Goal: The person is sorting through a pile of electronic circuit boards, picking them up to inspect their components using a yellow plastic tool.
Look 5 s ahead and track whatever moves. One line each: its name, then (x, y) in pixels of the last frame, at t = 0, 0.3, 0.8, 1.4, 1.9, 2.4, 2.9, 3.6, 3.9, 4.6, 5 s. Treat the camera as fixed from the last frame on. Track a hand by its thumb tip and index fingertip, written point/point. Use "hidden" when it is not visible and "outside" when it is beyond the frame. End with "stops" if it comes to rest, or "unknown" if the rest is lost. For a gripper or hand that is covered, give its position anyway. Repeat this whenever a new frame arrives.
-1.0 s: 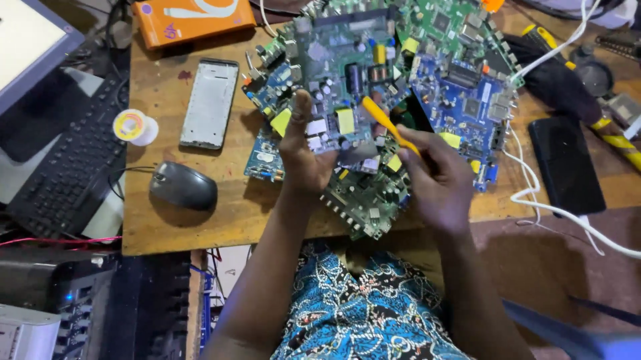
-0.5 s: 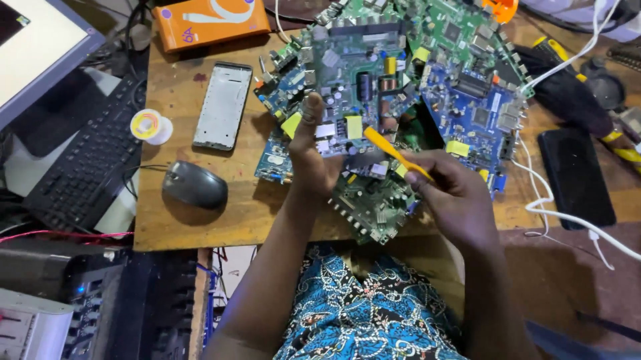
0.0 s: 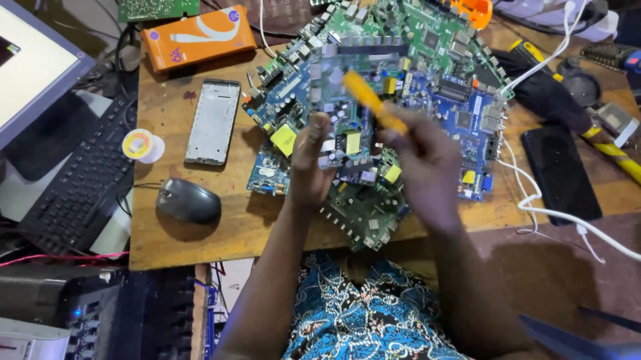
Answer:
yellow plastic brush tool: (376, 103) (390, 98) (424, 85) (435, 77) (430, 88) (416, 92) (419, 99) (416, 98) (424, 90) (419, 98) (413, 113)
left hand: (340, 153)/(320, 117) (318, 113)/(363, 110) (315, 114)/(357, 111) (317, 108)/(369, 109) (328, 111)/(379, 118) (319, 113)/(368, 113) (320, 115)/(374, 116) (318, 115)/(369, 112) (319, 118)/(371, 115) (319, 118)/(370, 116) (313, 112)/(367, 109)
right hand: (384, 129)/(385, 108) (403, 125)/(405, 103) (435, 108)/(439, 85) (445, 102)/(453, 81) (445, 108)/(450, 89) (429, 119)/(433, 101) (432, 124)/(437, 104) (426, 122)/(431, 102) (437, 116)/(439, 94) (436, 128)/(434, 108) (424, 138)/(421, 119)

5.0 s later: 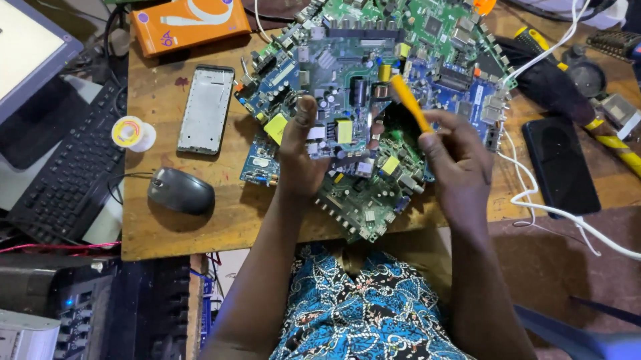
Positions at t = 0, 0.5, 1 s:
yellow plastic brush tool: (412, 105) (380, 143) (387, 140)
left hand: (307, 103)/(363, 100) (300, 109)/(338, 96) (333, 137)/(312, 95)
right hand: (422, 131)/(419, 111) (397, 165)/(394, 150) (402, 162)/(400, 145)

